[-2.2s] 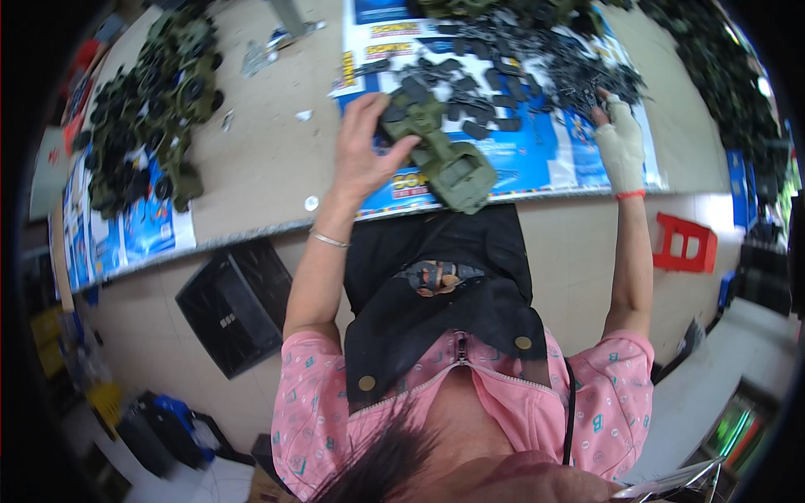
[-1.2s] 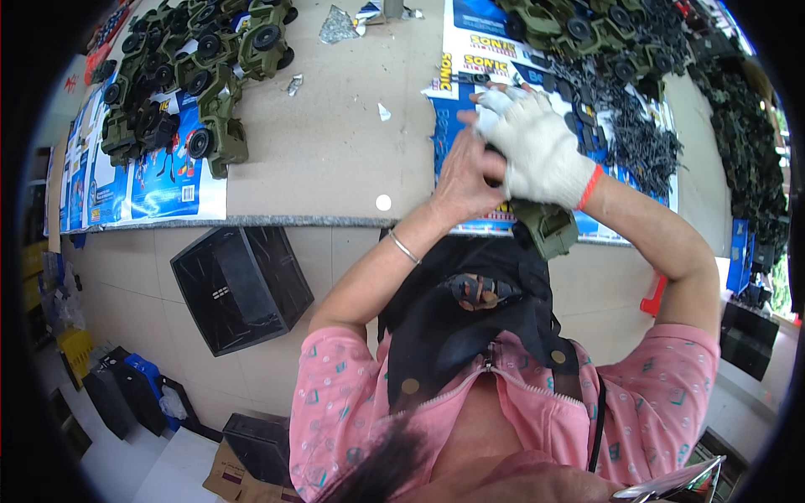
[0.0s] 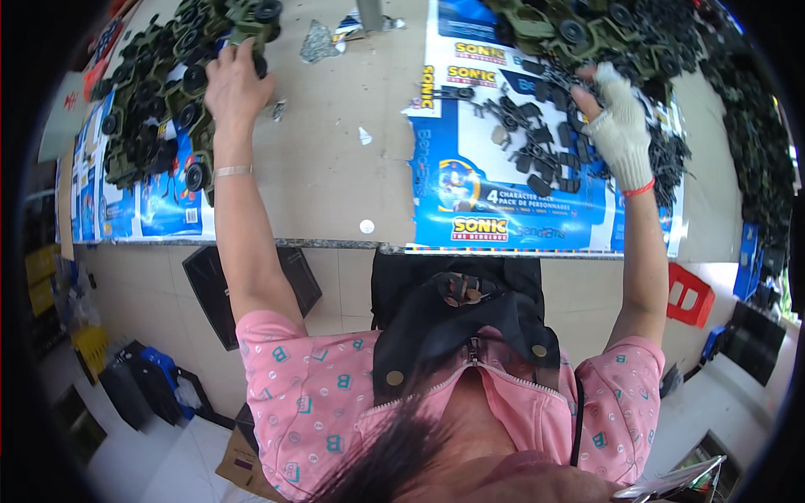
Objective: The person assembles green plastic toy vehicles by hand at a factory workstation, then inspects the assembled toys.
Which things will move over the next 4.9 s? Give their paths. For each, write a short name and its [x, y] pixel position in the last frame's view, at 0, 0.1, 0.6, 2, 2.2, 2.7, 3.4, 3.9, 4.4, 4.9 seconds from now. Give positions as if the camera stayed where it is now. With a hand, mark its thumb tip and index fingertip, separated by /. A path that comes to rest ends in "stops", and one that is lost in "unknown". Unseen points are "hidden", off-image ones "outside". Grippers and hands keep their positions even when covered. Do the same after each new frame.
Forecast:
green toy vehicle: [249, 31] [255, 34] [483, 187] [500, 207] [500, 205] [506, 204] [512, 208] [517, 211] [527, 210] [525, 226]
black plastic seat piece: hidden hidden hidden [512, 127] [509, 123] [503, 128] [498, 141] [499, 143] [506, 154] hidden
small dark gray toy gun: hidden hidden hidden hidden hidden hidden [631, 175] [593, 207] [529, 159] [532, 133]
left hand: [273, 75]/[251, 42] [281, 88]/[264, 49] [416, 227]/[456, 219] [484, 166]/[483, 134] [482, 167]/[479, 135] [482, 172]/[461, 112] [472, 173]/[481, 136] [483, 177]/[486, 140] [502, 187]/[492, 153] [510, 200]/[504, 164]
right hand: [573, 92]/[580, 76] [587, 134]/[593, 127] [539, 118]/[529, 100] [522, 142]/[526, 127] [519, 139]/[526, 127] [515, 159]/[521, 139] [634, 182]/[633, 174] [595, 220]/[599, 206] [536, 189]/[539, 167] [496, 159]/[497, 122]

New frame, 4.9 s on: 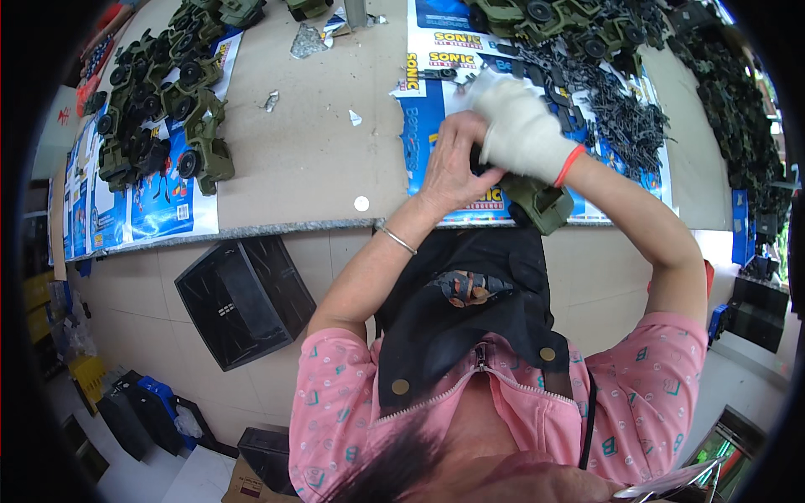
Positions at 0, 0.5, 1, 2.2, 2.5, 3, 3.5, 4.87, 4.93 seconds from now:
green toy vehicle: [522, 182] [512, 167] [505, 63] hidden hidden hidden hidden hidden hidden
green toy vehicle: hidden hidden hidden [183, 11] [237, 10] [420, 124] [462, 165] [490, 170] [490, 170]
green toy vehicle: [308, 8] hidden hidden outside outside hidden hidden hidden hidden
black plastic seat piece: hidden hidden hidden hidden hidden hidden hidden [553, 76] [547, 54]
small dark gray toy gun: [515, 95] [514, 67] [513, 40] hidden hidden hidden hidden hidden hidden
left hand: [501, 168]/[492, 130] [499, 151]/[474, 115] [494, 77]/[451, 43] [228, 24]/[194, 19] [276, 67]/[242, 34] [400, 202]/[410, 152] [407, 174]/[430, 149] [551, 81]/[556, 73] [540, 58]/[532, 51]
right hand: [484, 121]/[480, 88] [447, 122]/[438, 86] [526, 115]/[532, 47] outside outside [545, 93]/[545, 84] [535, 60]/[537, 56] [570, 77]/[562, 70] [572, 70]/[574, 60]

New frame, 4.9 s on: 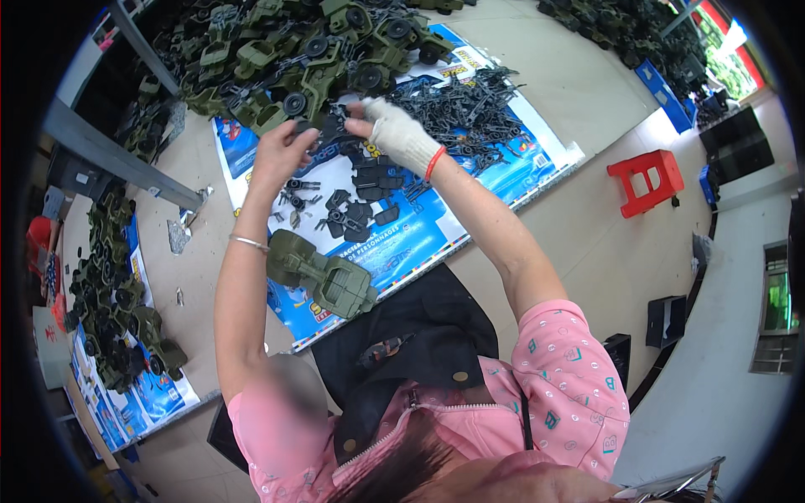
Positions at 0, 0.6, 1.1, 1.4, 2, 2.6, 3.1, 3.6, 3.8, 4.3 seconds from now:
green toy vehicle: [320, 273] [320, 273] [317, 262] [319, 262] [315, 262] [312, 259] [318, 254] [334, 250] [333, 251] [338, 266]
black plastic seat piece: [322, 128] [342, 168] [294, 205] [295, 205] [273, 219] [280, 218] [281, 218] [294, 229] [292, 230] hidden
small dark gray toy gun: hidden hidden hidden hidden hidden [494, 156] [486, 138] [288, 212] [290, 210] hidden
left hand: [317, 138]/[312, 136] [282, 257]/[247, 227] [298, 252]/[276, 221] [297, 254]/[276, 223] [293, 249]/[256, 221] [287, 253]/[268, 224] [293, 254]/[267, 229] [316, 248]/[281, 233] [318, 249]/[283, 233] [326, 255]/[294, 239]
right hand: [346, 126]/[353, 108] [339, 171]/[336, 163] [301, 210]/[308, 193] [302, 213]/[319, 203] [292, 218]/[300, 200] [497, 167]/[493, 147] [481, 149]/[479, 133] [306, 230]/[304, 207] [307, 230]/[311, 206] [274, 264]/[253, 236]

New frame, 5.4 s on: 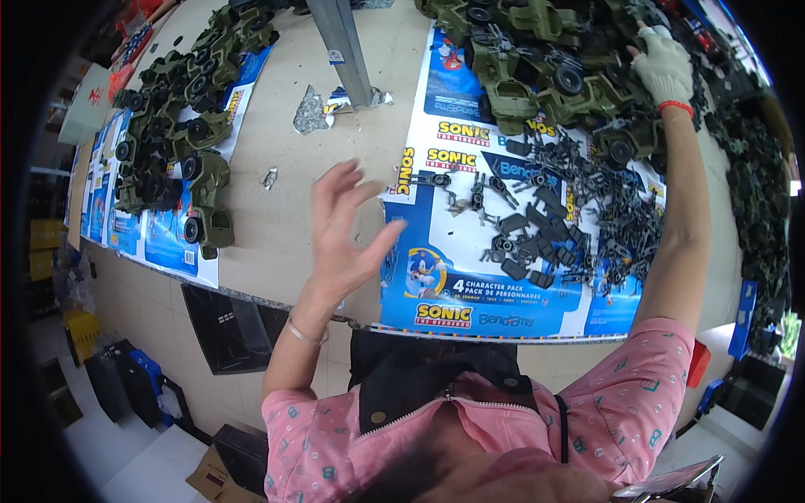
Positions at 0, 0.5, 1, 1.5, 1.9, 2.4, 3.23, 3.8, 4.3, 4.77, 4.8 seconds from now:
green toy vehicle: [208, 207] [208, 207] [303, 262] [438, 296] [453, 290] [461, 300] [457, 283] [483, 296] [475, 299] stops
black plastic seat piece: hidden hidden hidden hidden [548, 264] [552, 277] [504, 259] [517, 229] [500, 228] [496, 236] [494, 237]
left hand: [397, 225]/[379, 189] [233, 216]/[210, 204] [276, 292]/[277, 243] [405, 281]/[401, 231] [415, 301]/[420, 276] [495, 337]/[502, 327] [455, 326]/[434, 291] [468, 272]/[479, 227] [467, 277]/[472, 227] stops
right hand: [639, 46]/[642, 24] [626, 53]/[626, 39] [580, 243]/[583, 234] [557, 179]/[560, 167] [542, 282]/[552, 268] [551, 284]/[569, 266] [528, 270]/[514, 256] [529, 236]/[520, 222] [504, 245]/[508, 226] [501, 253]/[514, 240] [502, 253]/[517, 240]

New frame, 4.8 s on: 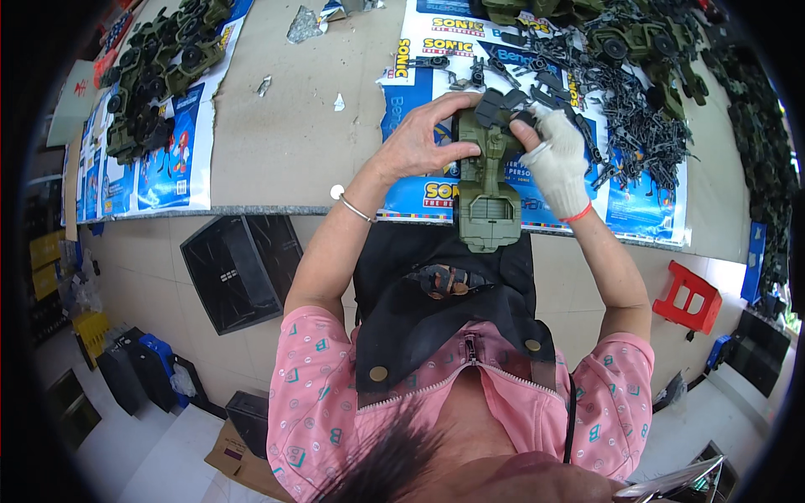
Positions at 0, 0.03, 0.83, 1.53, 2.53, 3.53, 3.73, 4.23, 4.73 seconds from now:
green toy vehicle: [485, 179] [487, 178] [490, 183] [493, 181] [511, 180] [534, 86] outside hidden hidden
green toy vehicle: hidden hidden hidden hidden hidden hidden hidden [201, 61] [325, 106]
black plastic seat piece: [501, 109] [499, 109] [487, 125] [485, 119] [488, 131] hidden hidden hidden hidden
small dark gray toy gun: hidden hidden [539, 67] [569, 186] [517, 127] [569, 62] hidden hidden hidden
left hand: [476, 155]/[477, 104] [476, 155]/[476, 104] [469, 168]/[476, 114] [470, 163]/[476, 112] [492, 171]/[480, 121] [526, 82]/[490, 30] outside [196, 71]/[209, 45] [317, 132]/[284, 115]
right hand: [508, 124]/[520, 115] [509, 125]/[522, 113] [546, 73]/[540, 53] [566, 192]/[576, 181] [516, 163]/[528, 139] [574, 71]/[590, 8] outside [535, 91]/[539, 71] [438, 70]/[440, 52]

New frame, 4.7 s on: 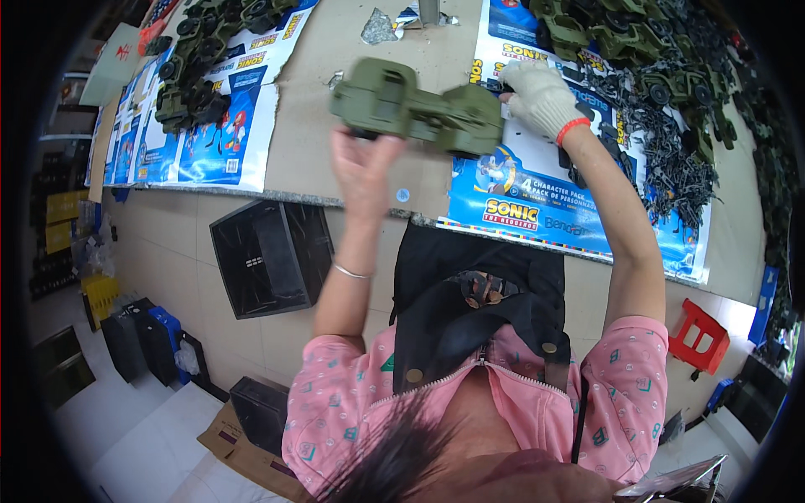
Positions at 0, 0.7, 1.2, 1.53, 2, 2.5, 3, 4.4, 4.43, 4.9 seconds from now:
green toy vehicle: [419, 111] [554, 191] [517, 174] [517, 174] [514, 169] [526, 172] [524, 173] [551, 192] stops
black plastic seat piece: hidden hidden [619, 124] [555, 166] [581, 159] [558, 114] [546, 114] [533, 131] [536, 130] [532, 141]
small dark gray toy gun: hidden hidden hidden hidden hidden hidden hidden [665, 205] [670, 204] [559, 136]
left hand: [397, 133]/[363, 111] [505, 204]/[531, 160] [530, 174]/[522, 111] [558, 178]/[559, 156] [474, 195]/[477, 131] [502, 129]/[500, 94] [511, 138]/[513, 110] [513, 168]/[525, 121] [517, 169]/[527, 123] [527, 179]/[530, 133]
right hand: [504, 93]/[505, 76] [600, 135]/[602, 130] [608, 128]/[612, 116] [581, 190]/[584, 165] [600, 164]/[588, 153] [565, 128]/[555, 123] [555, 123]/[561, 133] [659, 205]/[669, 199] [655, 202]/[665, 193] [566, 172]/[576, 153]

